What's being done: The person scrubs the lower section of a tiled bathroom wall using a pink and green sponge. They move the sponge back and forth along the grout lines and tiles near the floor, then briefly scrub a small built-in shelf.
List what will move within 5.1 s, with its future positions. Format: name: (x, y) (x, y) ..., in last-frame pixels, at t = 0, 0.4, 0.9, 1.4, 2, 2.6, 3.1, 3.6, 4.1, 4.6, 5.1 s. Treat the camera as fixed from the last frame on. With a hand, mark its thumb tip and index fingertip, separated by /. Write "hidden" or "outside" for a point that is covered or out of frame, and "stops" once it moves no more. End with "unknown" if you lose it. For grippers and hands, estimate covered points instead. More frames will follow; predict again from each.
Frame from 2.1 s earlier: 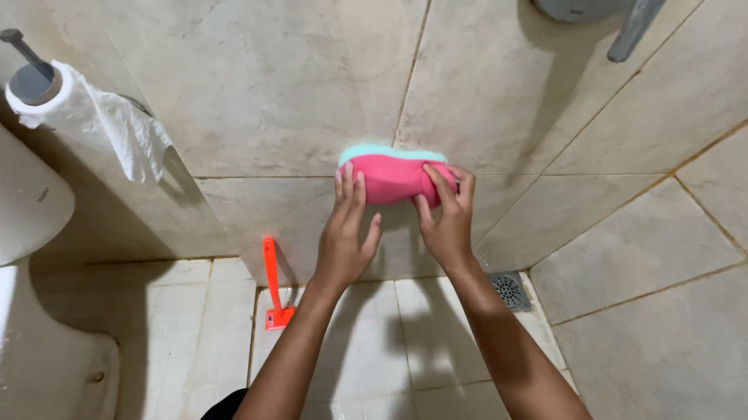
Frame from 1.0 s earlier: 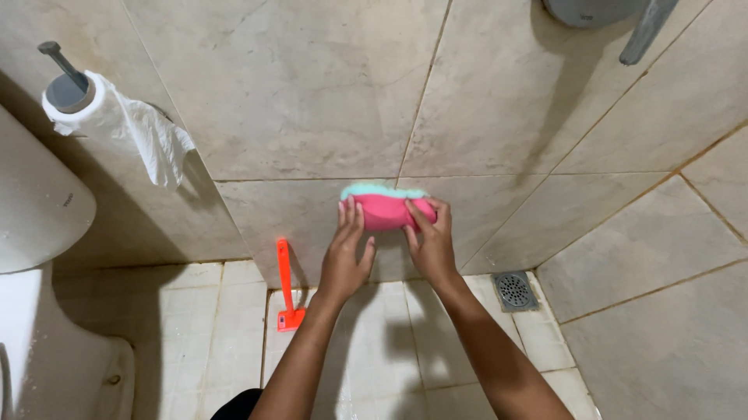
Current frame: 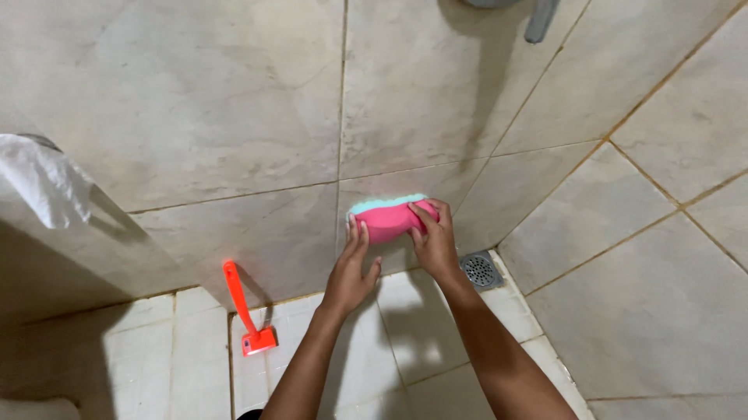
pink and green sponge: (392, 219) (412, 166) (408, 196) (341, 200) (225, 195) (201, 224) (284, 212) (337, 187) (363, 218) (352, 211) (342, 186)
left hand: (379, 261)/(362, 218) (396, 217)/(373, 167) (394, 238)/(378, 194) (329, 236)/(301, 200) (217, 236)/(166, 205) (201, 257)/(160, 233) (283, 252)/(253, 219) (329, 242)/(305, 202) (354, 264)/(336, 225) (347, 255)/(323, 218) (334, 237)/(304, 199)
right hand: (410, 229)/(411, 203) (434, 179)/(444, 146) (433, 207)/(436, 179) (362, 215)/(363, 186) (258, 209)/(256, 176) (234, 246)/(220, 209) (311, 230)/(302, 199) (363, 198)/(362, 169) (386, 228)/(384, 201) (374, 224)/(373, 195) (367, 200)/(368, 168)

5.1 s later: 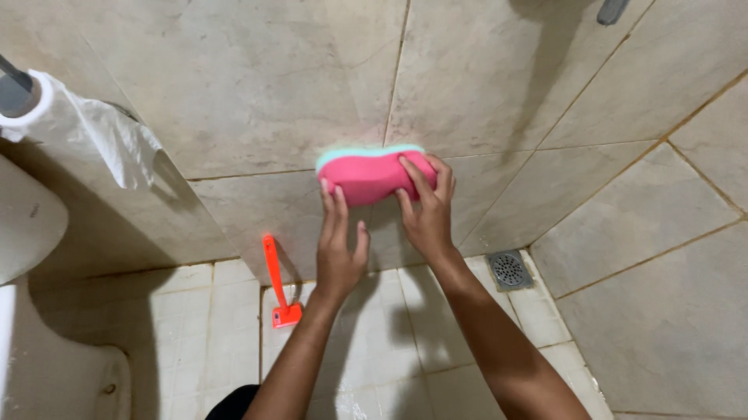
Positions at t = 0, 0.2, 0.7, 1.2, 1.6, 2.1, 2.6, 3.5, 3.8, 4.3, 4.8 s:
pink and green sponge: (374, 174) (369, 186) (370, 193) (374, 201) (364, 184) (367, 220) (375, 170) (394, 167) (407, 204) (400, 162) (380, 189)
left hand: (362, 224)/(336, 183) (359, 231)/(337, 191) (358, 235)/(340, 199) (360, 241)/(346, 205) (348, 229)/(330, 189) (354, 259)/(340, 223) (357, 224)/(334, 177) (372, 223)/(350, 174) (385, 250)/(372, 207) (377, 216)/(357, 167) (364, 233)/(339, 190)
right hand: (398, 191)/(402, 158) (393, 204)/(393, 173) (393, 207)/(392, 179) (395, 218)/(394, 189) (388, 202)/(392, 168) (386, 235)/(387, 209) (403, 183)/(411, 149) (422, 183)/(431, 147) (429, 214)/(433, 186) (425, 180)/(435, 143) (403, 202)/(411, 173)

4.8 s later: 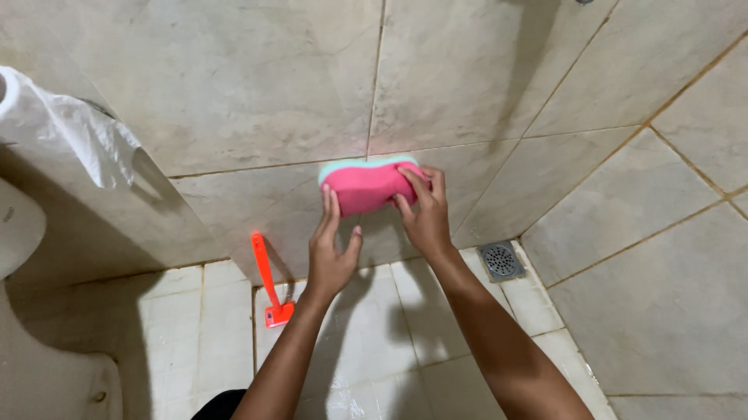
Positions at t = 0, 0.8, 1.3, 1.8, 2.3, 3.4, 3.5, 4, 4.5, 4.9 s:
pink and green sponge: (370, 184) (357, 221) (349, 177) (377, 212) (382, 187) (419, 208) (425, 203) (460, 180) (491, 169) (497, 185)
left hand: (356, 229)/(330, 186) (353, 258)/(325, 223) (347, 227)/(309, 188) (375, 262)/(350, 217) (367, 234)/(351, 195) (406, 256)/(394, 211) (414, 254)/(404, 207) (446, 230)/(435, 187) (480, 227)/(472, 179) (481, 232)/(479, 186)
right hand: (394, 197)/(401, 168) (380, 222)/(381, 203) (378, 190)/(382, 160) (407, 215)/(405, 196) (409, 198)/(412, 172) (444, 217)/(446, 195) (455, 207)/(456, 186) (482, 195)/(492, 171) (516, 177)/(528, 156) (516, 198)/(523, 175)

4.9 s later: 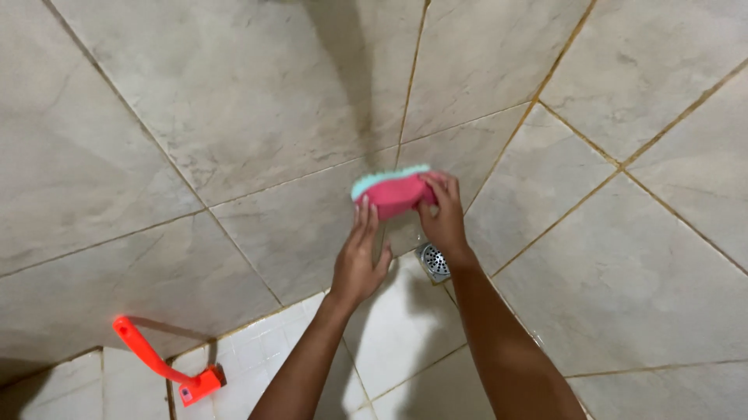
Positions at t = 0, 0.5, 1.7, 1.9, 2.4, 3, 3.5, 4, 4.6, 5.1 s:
pink and green sponge: (394, 192) (419, 149) (284, 249) (271, 257) (208, 253) (161, 262) (240, 277) (201, 228) (254, 253) (250, 249)
left hand: (388, 247)/(370, 200) (411, 219)/(393, 167) (272, 302)/(253, 265) (273, 311)/(241, 273) (216, 305)/(160, 275) (174, 318)/(97, 291) (239, 318)/(194, 286) (202, 292)/(139, 256) (245, 308)/(208, 267) (238, 297)/(198, 260)
right hand: (421, 199)/(420, 175) (451, 154)/(452, 124) (313, 258)/(307, 233) (301, 260)/(294, 237) (246, 260)/(235, 232) (207, 259)/(194, 236) (271, 283)/(263, 262) (249, 228)/(239, 202) (293, 250)/(286, 232) (284, 254)/(275, 232)

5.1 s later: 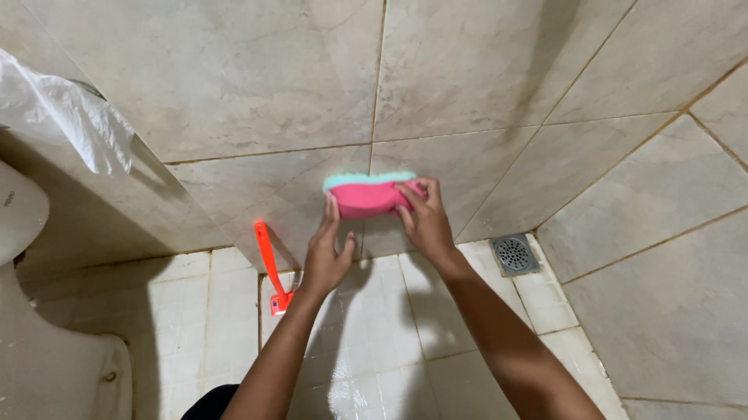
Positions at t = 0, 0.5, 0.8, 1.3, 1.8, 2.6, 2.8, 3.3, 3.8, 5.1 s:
pink and green sponge: (372, 195) (375, 189) (374, 175) (390, 206) (370, 149) (351, 184) (358, 170) (420, 186) (420, 197) (479, 142)
left hand: (351, 235)/(330, 193) (359, 233)/(333, 187) (355, 222)/(334, 178) (374, 244)/(360, 200) (350, 207)/(322, 156) (339, 230)/(315, 188) (343, 216)/(314, 174) (403, 225)/(392, 184) (409, 237)/(393, 193) (466, 196)/(449, 139)
right hand: (397, 208)/(396, 186) (406, 197)/(405, 177) (404, 188)/(403, 161) (417, 213)/(414, 193) (407, 160)/(413, 126) (378, 195)/(376, 165) (384, 181)/(386, 151) (442, 201)/(443, 176) (444, 207)/(447, 183) (492, 161)/(513, 128)

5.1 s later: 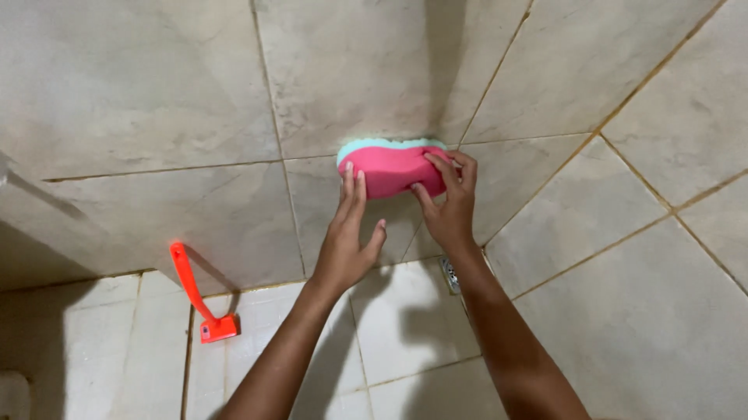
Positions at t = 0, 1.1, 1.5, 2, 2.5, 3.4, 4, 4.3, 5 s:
pink and green sponge: (393, 168) (453, 157) (435, 203) (455, 189) (431, 226) (392, 238) (338, 216) (315, 233) (233, 183)
left hand: (382, 223)/(358, 167) (443, 209)/(427, 161) (426, 244)/(414, 206) (448, 237)/(440, 190) (419, 259)/(412, 224) (385, 272)/(374, 236) (333, 252)/(304, 218) (313, 269)/(291, 240) (224, 235)/(166, 187)
right hand: (412, 186)/(427, 154) (474, 174)/(486, 146) (454, 214)/(458, 192) (474, 197)/(479, 176) (447, 234)/(447, 214) (408, 251)/(407, 231) (360, 224)/(359, 201) (339, 245)/(332, 225) (264, 202)/(259, 165)

